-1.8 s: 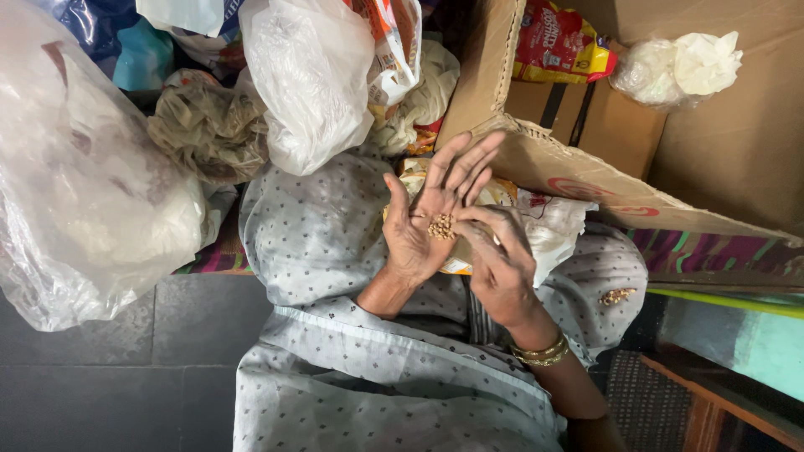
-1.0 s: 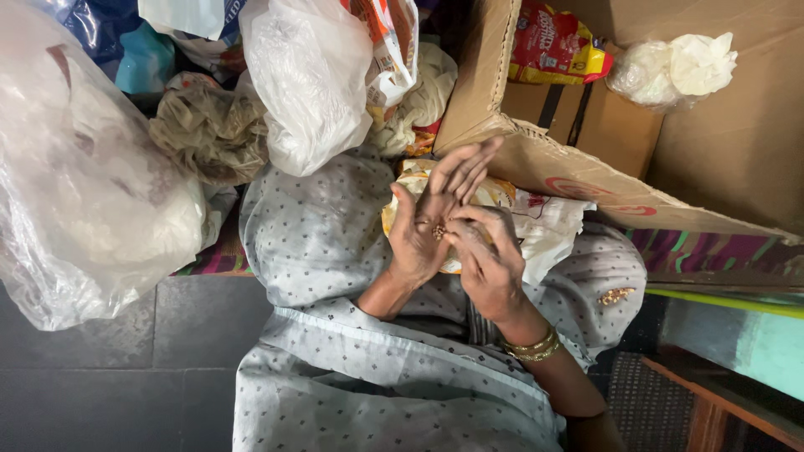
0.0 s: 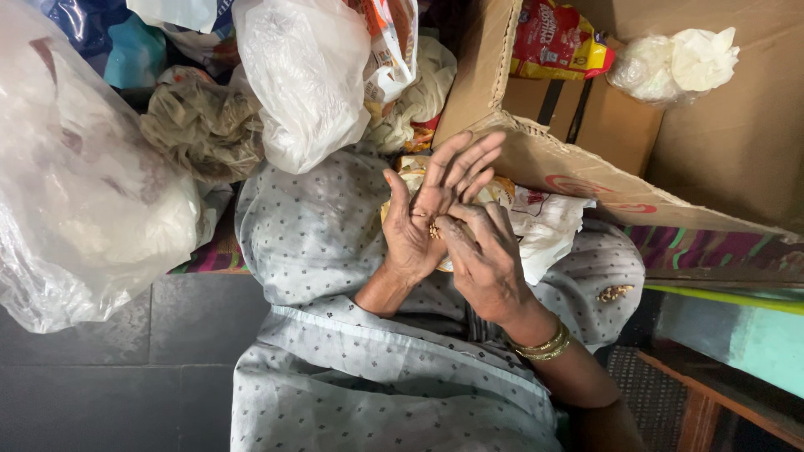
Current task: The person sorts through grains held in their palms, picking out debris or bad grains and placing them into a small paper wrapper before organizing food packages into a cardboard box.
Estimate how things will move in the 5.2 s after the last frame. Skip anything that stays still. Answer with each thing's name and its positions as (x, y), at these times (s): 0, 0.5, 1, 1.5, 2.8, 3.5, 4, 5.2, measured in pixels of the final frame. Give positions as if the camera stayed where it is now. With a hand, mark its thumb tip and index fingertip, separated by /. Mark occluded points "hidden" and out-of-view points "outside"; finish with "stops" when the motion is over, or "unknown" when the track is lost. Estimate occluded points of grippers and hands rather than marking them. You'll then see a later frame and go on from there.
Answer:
red and yellow biscuit packet: (557, 43) (557, 43) (557, 43) (557, 43) (557, 43) (557, 43) (520, 13) (517, 54)
small cream-white plastic bag: (703, 59) (703, 59) (703, 59) (703, 59) (703, 59) (703, 59) (703, 59) (692, 23)
left hand: (379, 168)/(470, 131) (378, 166)/(464, 131) (383, 167)/(466, 128) (416, 180)/(487, 142) (532, 59)/(520, 32) (472, 25)/outside (464, 38)/outside (487, 30)/outside
right hand: (448, 234)/(440, 213) (438, 234)/(430, 216) (445, 241)/(437, 214) (450, 234)/(451, 218) outside (698, 108)/(705, 100) (560, 44)/(560, 46) (684, 38)/(705, 12)

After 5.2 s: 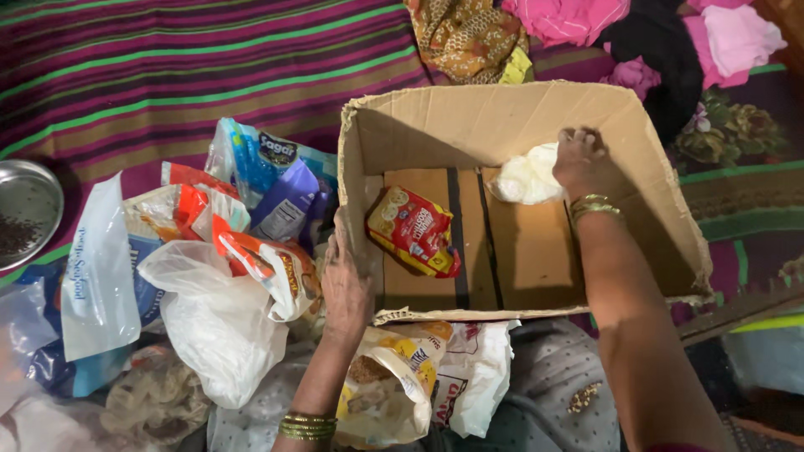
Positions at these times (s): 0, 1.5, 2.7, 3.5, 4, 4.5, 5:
small cream-white plastic bag: (548, 163) (534, 310) outside outside outside outside outside
left hand: (368, 264)/(335, 212) (380, 318)/(357, 294) outside outside outside outside outside
right hand: (564, 156)/(569, 133) (591, 273)/(577, 258) outside outside outside outside outside

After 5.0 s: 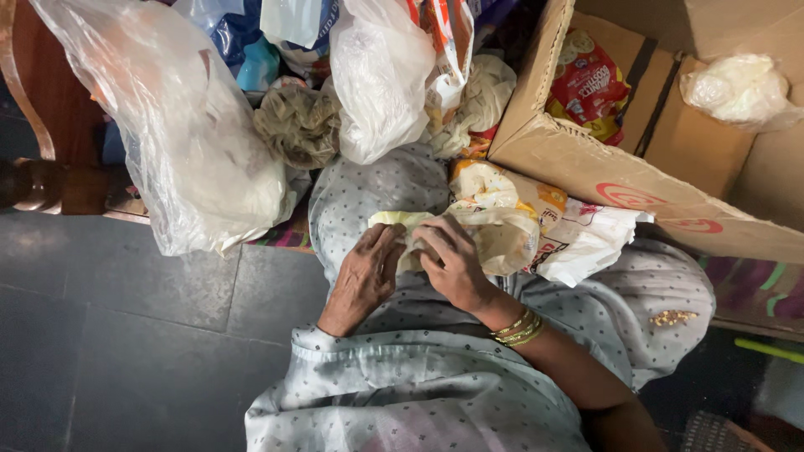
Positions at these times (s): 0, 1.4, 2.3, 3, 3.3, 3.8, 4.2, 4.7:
small cream-white plastic bag: (404, 232) (407, 228) (398, 231) (389, 216) (384, 228) (375, 241) (376, 225) (374, 235)
left hand: (400, 249)/(404, 229) (406, 257)/(412, 244) (373, 239)/(375, 228) (395, 257)/(393, 234) (372, 259)/(381, 235) (341, 246)/(338, 240) (379, 255)/(372, 230) (379, 255)/(372, 236)
right hand: (422, 249)/(418, 230) (416, 260)/(423, 253) (420, 237)/(421, 231) (409, 253)/(395, 231) (407, 246)/(397, 231) (407, 252)/(401, 242) (402, 270)/(397, 268) (407, 239)/(396, 228)

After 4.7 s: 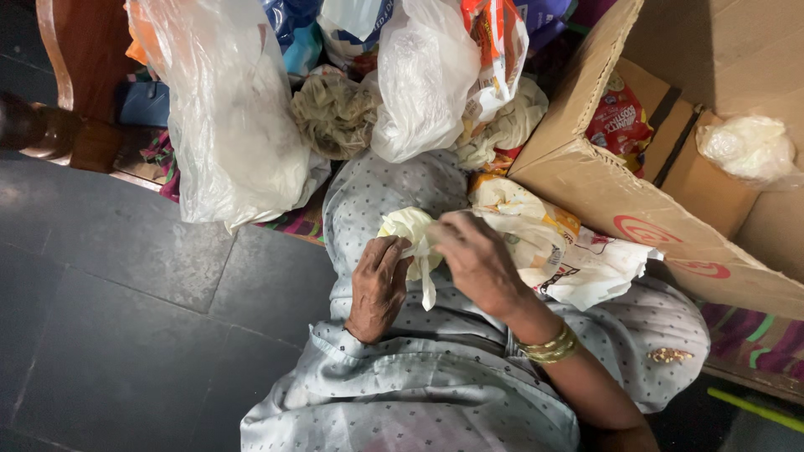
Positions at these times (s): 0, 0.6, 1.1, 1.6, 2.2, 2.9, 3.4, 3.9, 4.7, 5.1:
small cream-white plastic bag: (410, 239) (413, 239) (410, 235) (414, 235) (422, 236) (453, 219) (550, 211) (572, 228) (471, 242) (462, 264)
left hand: (408, 259)/(408, 240) (396, 245)/(394, 237) (374, 239)/(370, 220) (392, 235)/(401, 215) (384, 224)/(387, 217) (416, 206)/(417, 202) (499, 198)/(502, 182) (487, 169)/(500, 172) (445, 210)/(450, 202) (420, 207)/(432, 201)
right hand: (441, 247)/(433, 235) (447, 239)/(440, 232) (452, 236)/(454, 219) (436, 237)/(433, 226) (470, 226)/(468, 220) (510, 219)/(519, 205) (569, 248)/(573, 230) (598, 230)/(597, 238) (491, 251)/(488, 236) (497, 265)/(485, 257)

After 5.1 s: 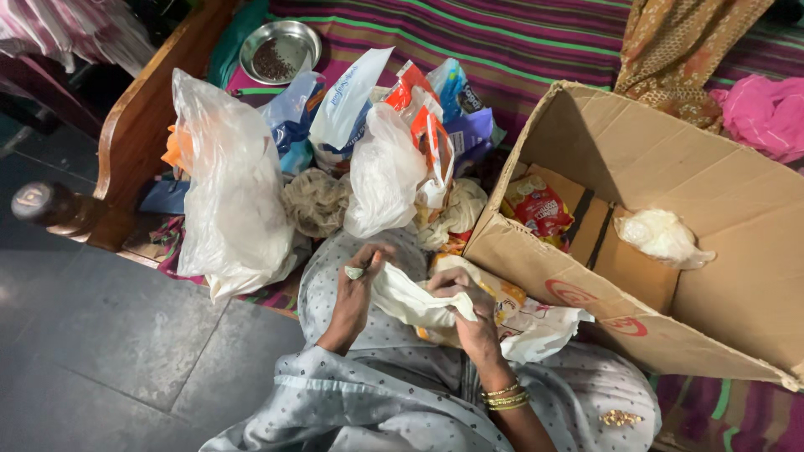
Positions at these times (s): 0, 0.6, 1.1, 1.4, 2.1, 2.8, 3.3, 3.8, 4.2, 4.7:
small cream-white plastic bag: (415, 301) (416, 309) (417, 305) (423, 304) (432, 308) (428, 311) (433, 312) (422, 308) stops
left hand: (382, 255)/(393, 253) (407, 274)/(410, 273) (403, 270)/(404, 270) (408, 280)/(402, 268) (420, 294)/(426, 280) (429, 301)/(428, 285) (425, 297)/(424, 285) (399, 287)/(412, 274) (393, 272)/(402, 263) (397, 281)/(407, 270)
right hand: (440, 299)/(432, 293) (434, 289)/(435, 286) (426, 304)/(423, 295) (433, 295)/(427, 288) (433, 298)/(431, 290) (442, 298)/(431, 272) (446, 307)/(438, 294) (434, 302)/(430, 293) (425, 315)/(424, 308) (448, 296)/(442, 296)

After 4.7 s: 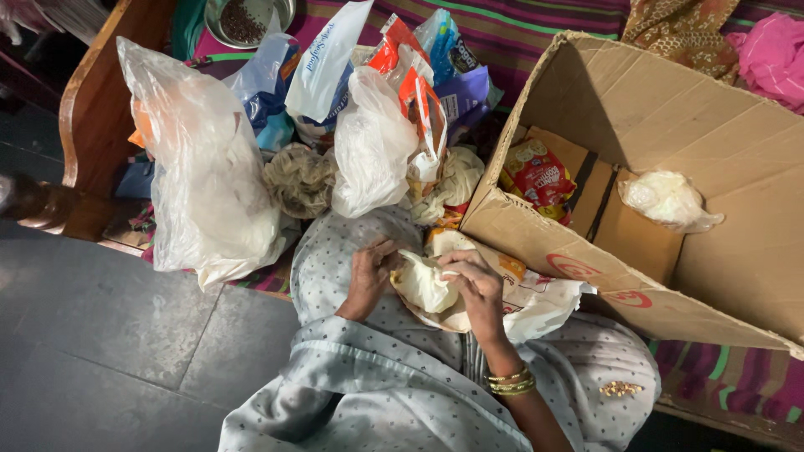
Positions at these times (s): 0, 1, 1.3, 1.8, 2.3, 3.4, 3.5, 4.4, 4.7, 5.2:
left hand: (395, 260)/(405, 248) (421, 273)/(424, 263) (432, 270)/(428, 265) (405, 255)/(407, 260) (426, 273)/(428, 271) (413, 266)/(416, 260) (415, 266)/(421, 260) (424, 284)/(425, 274) (408, 269)/(411, 265) (420, 272)/(418, 265)
right hand: (449, 275)/(443, 275) (435, 277)/(438, 264) (434, 282)/(434, 263) (431, 286)/(432, 273) (426, 278)/(432, 267) (423, 285)/(424, 281) (425, 285)/(425, 282) (428, 277)/(430, 274) (426, 281)/(431, 251) (438, 278)/(436, 257)

